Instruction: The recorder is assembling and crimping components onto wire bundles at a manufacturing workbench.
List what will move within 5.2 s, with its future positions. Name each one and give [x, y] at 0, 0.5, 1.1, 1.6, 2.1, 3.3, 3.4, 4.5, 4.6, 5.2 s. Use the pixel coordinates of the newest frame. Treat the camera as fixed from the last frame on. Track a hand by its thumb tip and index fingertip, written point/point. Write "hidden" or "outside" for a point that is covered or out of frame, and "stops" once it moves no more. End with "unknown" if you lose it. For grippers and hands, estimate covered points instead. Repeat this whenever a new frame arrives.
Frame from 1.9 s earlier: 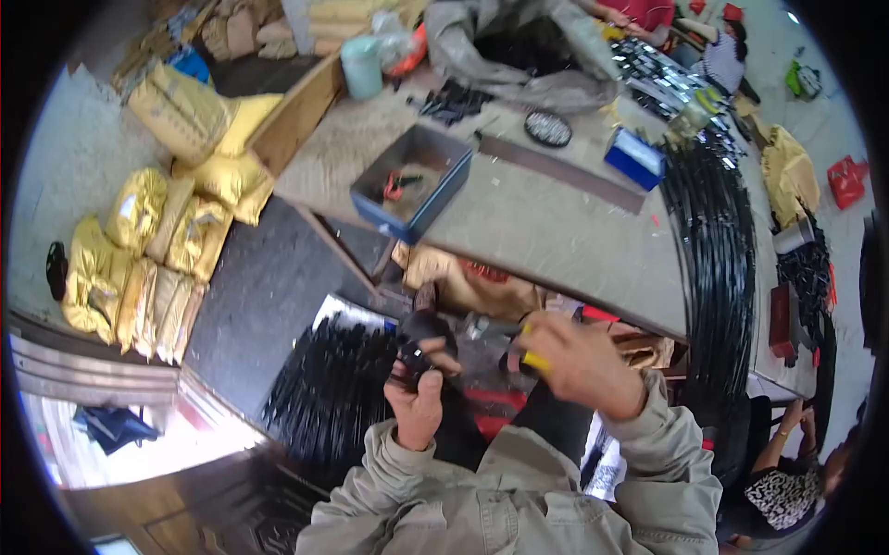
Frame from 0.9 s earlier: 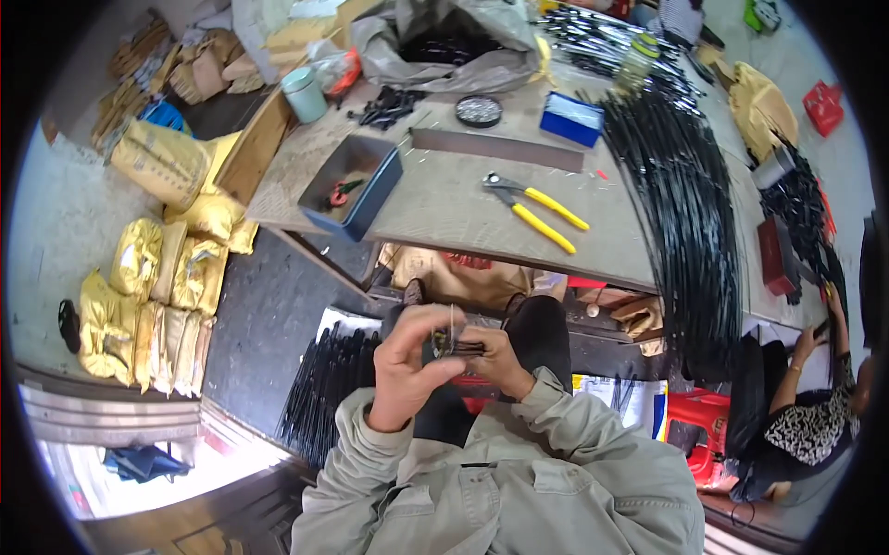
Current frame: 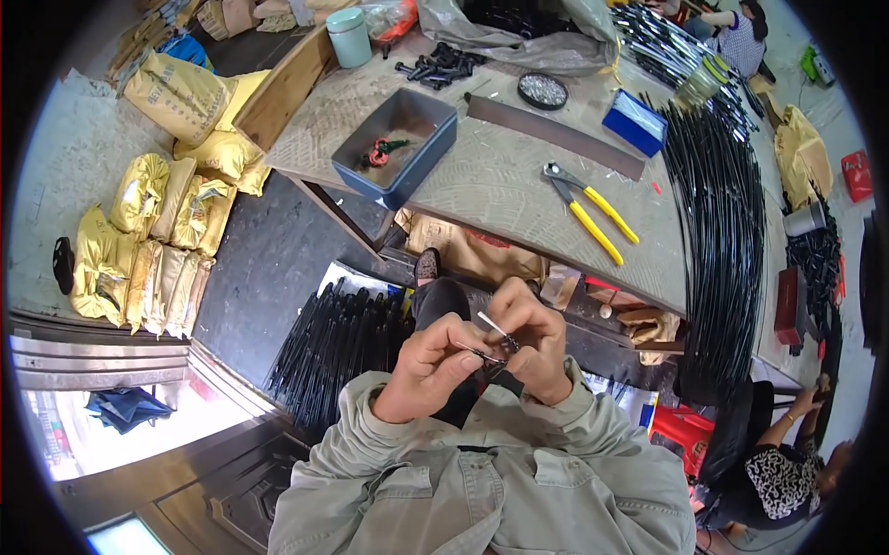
wired bundle of black ribs: [500, 350] [425, 330] [416, 325] [500, 283] [525, 292] [501, 281] [502, 280] [466, 339] [467, 344] [446, 398]
black plastic notched cap: hidden hidden [379, 145] [491, 247] [528, 258] [483, 264] [483, 265] [435, 327] [436, 333] [431, 404]
left hand: [483, 360]/[481, 355] [436, 343]/[436, 334] [432, 339]/[432, 322] [510, 303]/[501, 269] [536, 303]/[526, 275] [496, 294]/[484, 263] [493, 295]/[480, 262] [433, 349]/[429, 318] [432, 352]/[428, 323] [417, 415]/[433, 391]
right hand: [517, 369]/[490, 335] [400, 167]/[406, 166] [383, 152]/[385, 145] [503, 246]/[482, 240] [550, 256]/[538, 253] [514, 272]/[505, 247] [513, 271]/[502, 246] [454, 358]/[470, 338] [450, 364]/[468, 345] [453, 416]/[468, 387]

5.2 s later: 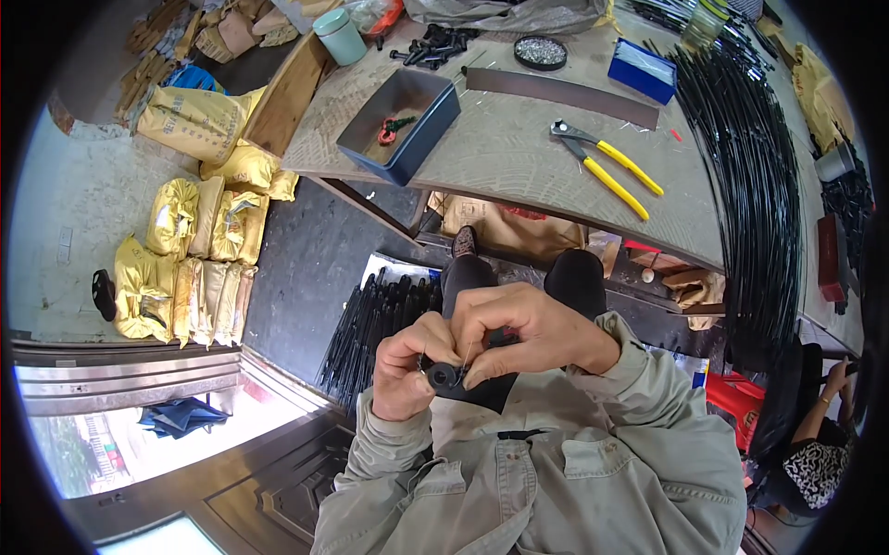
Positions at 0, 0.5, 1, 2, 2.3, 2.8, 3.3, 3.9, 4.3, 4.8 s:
yellow-handled pliers: [604, 164] [604, 164] [604, 164] [604, 164] [604, 164] [604, 164] [604, 164] [622, 219] [535, 297] [526, 269]
wired bundle of black ribs: [458, 369] [447, 364] [464, 347] [459, 366] [463, 379] [468, 386] [462, 361] [459, 361] [483, 371] [480, 365]
black plastic notched cap: [443, 376] [443, 362] [459, 343] [434, 371] [444, 382] [455, 387] [452, 359] [456, 357] [475, 370] [473, 364]
left hand: [427, 387]/[447, 363] [439, 375]/[450, 353] [461, 357]/[456, 337] [446, 373]/[437, 329] [474, 393]/[453, 348] [496, 408]/[482, 364] [482, 385]/[484, 354] [445, 383]/[483, 361] [480, 392]/[497, 364] [479, 383]/[493, 356]
right hand: [465, 387]/[481, 357] [469, 380]/[481, 352] [474, 354]/[481, 312] [482, 355]/[466, 336] [487, 370]/[470, 350] [488, 371]/[472, 350] [560, 250]/[559, 217] [599, 243]/[593, 231] [497, 386]/[499, 333] [510, 348]/[512, 325]

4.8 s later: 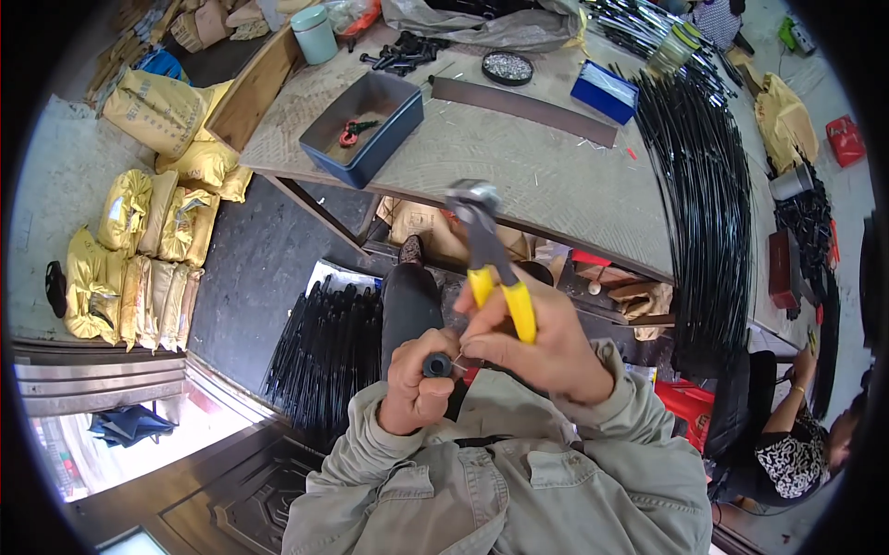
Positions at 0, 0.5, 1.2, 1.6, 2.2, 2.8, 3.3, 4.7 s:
yellow-handled pliers: [493, 271] [541, 315] [539, 407] [539, 413] [521, 355] [549, 199] [520, 55] [540, 312]
wired bundle of black ribs: [443, 366] [430, 350] [445, 408] [453, 411] [438, 369] [403, 326] [404, 312] [446, 366]
black plastic notched cap: [436, 365] [424, 348] [436, 407] [445, 410] [432, 368] [397, 324] [401, 311] [438, 365]
left hand: [444, 384]/[454, 359] [410, 374]/[449, 335] [462, 442]/[481, 362] [468, 449]/[488, 370] [467, 388]/[462, 336] [394, 336]/[423, 294] [396, 317]/[432, 289] [432, 384]/[467, 340]
right hand: [475, 349]/[478, 325] [540, 283]/[539, 280] [545, 401]/[523, 368] [558, 435]/[528, 391] [541, 367]/[529, 344] [519, 241]/[524, 230] [522, 73]/[529, 68] [468, 362]/[479, 345]

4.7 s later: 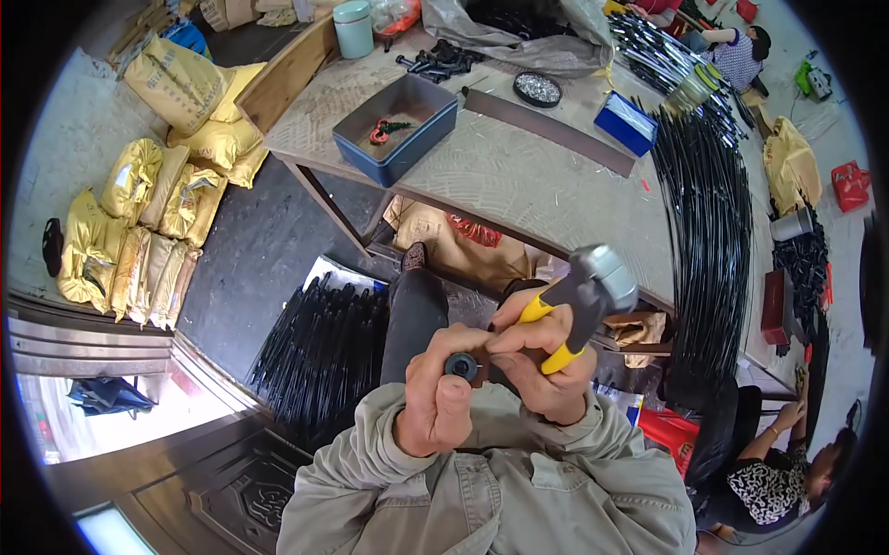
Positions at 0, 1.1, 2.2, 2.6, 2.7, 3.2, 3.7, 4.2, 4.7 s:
yellow-handled pliers: [558, 322] [567, 339] [541, 337] [521, 329] [522, 334] [510, 355] [516, 341] [514, 368] [524, 378]
wired bundle of black ribs: [467, 366] [475, 372] [461, 366] [428, 360] [411, 356] [415, 363] [410, 357] [413, 355] [419, 365]
black plastic notched cap: [460, 365] [467, 371] [453, 367] [422, 359] [406, 355] [408, 362] [403, 357] [407, 354] [413, 363]
left hand: [456, 382]/[486, 343] [459, 389]/[487, 351] [448, 386]/[473, 341] [412, 380]/[448, 332] [391, 373]/[438, 333] [386, 381]/[439, 346] [387, 373]/[436, 325] [380, 365]/[442, 338] [405, 378]/[448, 334]
right hand: [487, 364]/[499, 349] [487, 374]/[490, 361] [468, 368]/[470, 348] [451, 362]/[464, 348] [478, 358]/[487, 343] [533, 344]/[524, 326] [555, 332]/[537, 305] [542, 386]/[513, 362] [554, 402]/[516, 377]

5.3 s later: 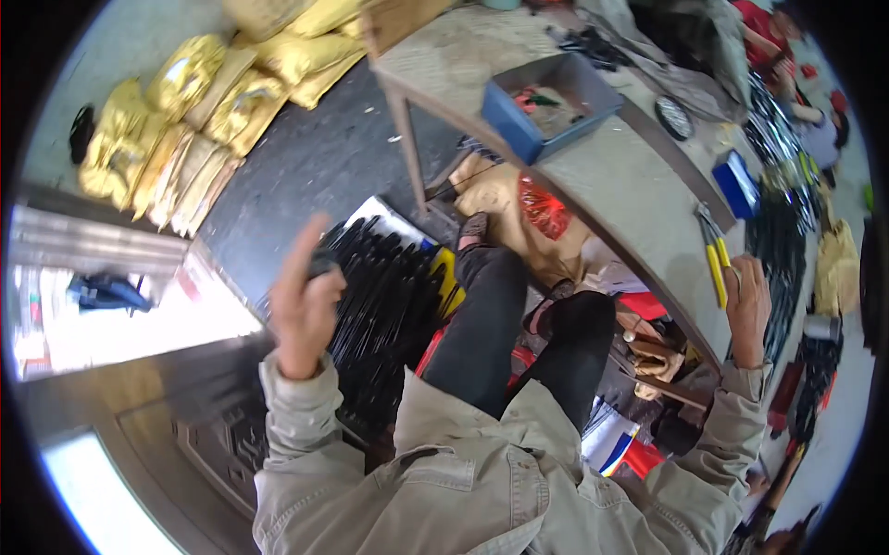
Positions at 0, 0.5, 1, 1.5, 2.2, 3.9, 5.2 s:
wired bundle of black ribs: [324, 271] [447, 268] hidden hidden hidden hidden hidden
left hand: [310, 286]/[307, 242] [447, 280]/[444, 260] [513, 338]/[514, 327] [526, 313]/[509, 284] [519, 300]/[521, 312] [500, 218]/[459, 163] [536, 157]/[503, 69]
right hand: [729, 269]/[734, 252] [591, 381]/[591, 373] [801, 379]/[804, 356] [496, 331]/[504, 301] [508, 353]/[505, 328] [682, 325]/[675, 324] [726, 205]/[731, 190]

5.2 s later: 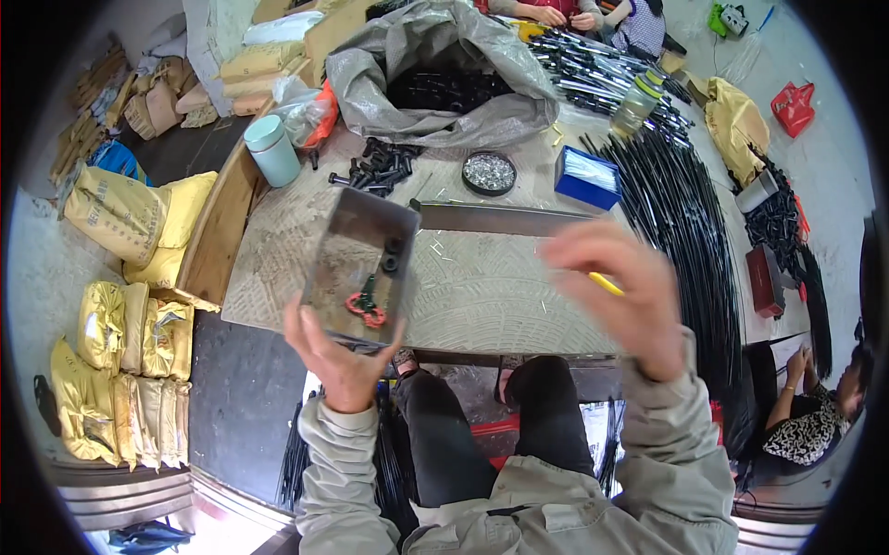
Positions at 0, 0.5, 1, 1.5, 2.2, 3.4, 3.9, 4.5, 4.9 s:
blue-gray plastic bin: [361, 271] [383, 281] [380, 275] [328, 250] [318, 256] stops
few small black plastic caps: [392, 255] hidden hidden hidden [468, 253] stops
handful of loose black ribs: hidden hidden hidden hidden hidden [674, 192] [693, 84] [701, 124] [676, 141]
left hand: [389, 326]/[304, 304] [417, 338]/[354, 298] [417, 335]/[350, 294] [360, 295]/[265, 266] [484, 430]/[465, 401] [476, 456]/[470, 440] [476, 457]/[474, 448] [492, 448]/[494, 438] [736, 220]/[703, 193]
right hand: [569, 276]/[565, 259] [411, 270]/[392, 250] [412, 272]/[395, 254] [474, 258]/[467, 245] [640, 262]/[656, 243] [662, 205]/[667, 206] [689, 92]/[697, 94] [687, 131]/[690, 137] [668, 177]/[681, 143]

